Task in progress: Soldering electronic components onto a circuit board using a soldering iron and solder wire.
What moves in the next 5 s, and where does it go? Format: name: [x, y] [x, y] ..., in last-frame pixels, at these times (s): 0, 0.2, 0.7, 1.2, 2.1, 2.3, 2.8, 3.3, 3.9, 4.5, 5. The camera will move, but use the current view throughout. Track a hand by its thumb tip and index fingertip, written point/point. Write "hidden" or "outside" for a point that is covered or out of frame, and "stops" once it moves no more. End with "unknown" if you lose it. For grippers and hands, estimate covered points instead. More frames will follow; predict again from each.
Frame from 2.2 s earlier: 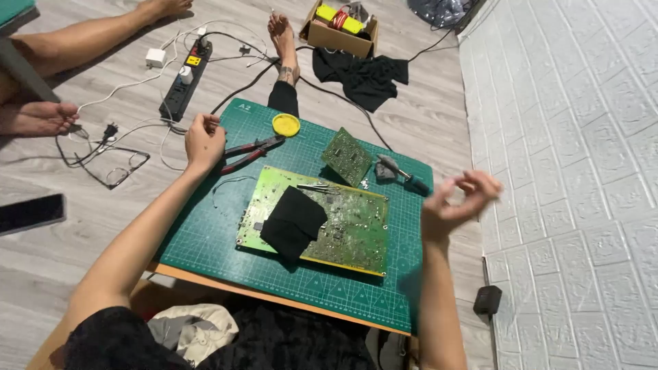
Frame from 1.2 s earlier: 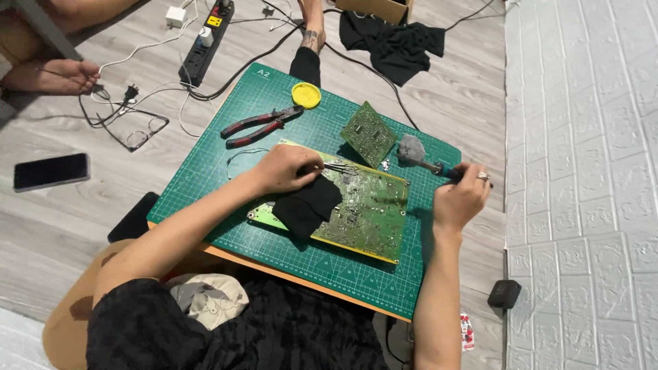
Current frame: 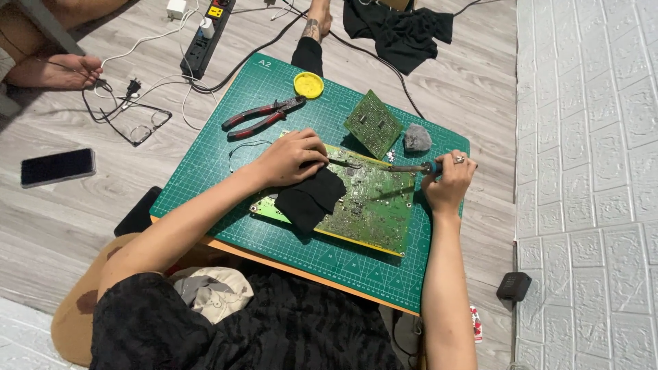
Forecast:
left hand: [323, 163]/[323, 161] [323, 161]/[322, 161] [320, 153]/[321, 157] [324, 153]/[325, 158] [327, 154]/[326, 154] [325, 150]/[327, 150] [326, 151]/[326, 149] [326, 151]/[323, 150] [325, 151]/[324, 150] [324, 157]/[320, 155] [323, 158]/[319, 156]

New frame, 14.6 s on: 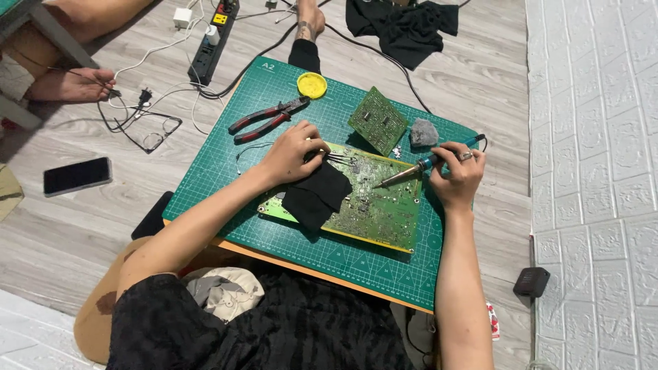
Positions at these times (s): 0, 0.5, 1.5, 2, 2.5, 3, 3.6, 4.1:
teal-handled soldering iron: [426, 164] [424, 163] [422, 164] [423, 156] [436, 150] [436, 156] [430, 169] [430, 167]
right hand: [442, 159]/[430, 151] [440, 159]/[429, 151] [436, 157]/[428, 151] [440, 156]/[434, 138] [451, 142]/[463, 158] [446, 142]/[462, 154] [438, 151]/[437, 161] [437, 152]/[441, 164]

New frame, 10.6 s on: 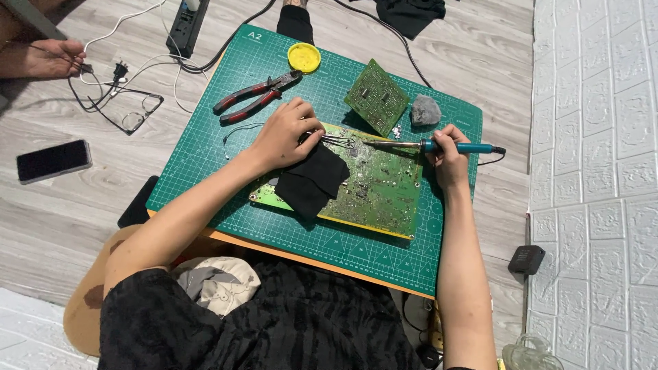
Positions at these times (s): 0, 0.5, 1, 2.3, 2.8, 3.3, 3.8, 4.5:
left hand: [322, 131]/[316, 133] [315, 126]/[327, 123] [328, 138]/[327, 135] stops
right hand: [438, 130]/[440, 140] [437, 134]/[437, 144] [430, 135]/[431, 138] [438, 135]/[435, 151] [438, 139]/[435, 159] [442, 141]/[438, 152] [439, 142]/[438, 160] [437, 137]/[436, 153]

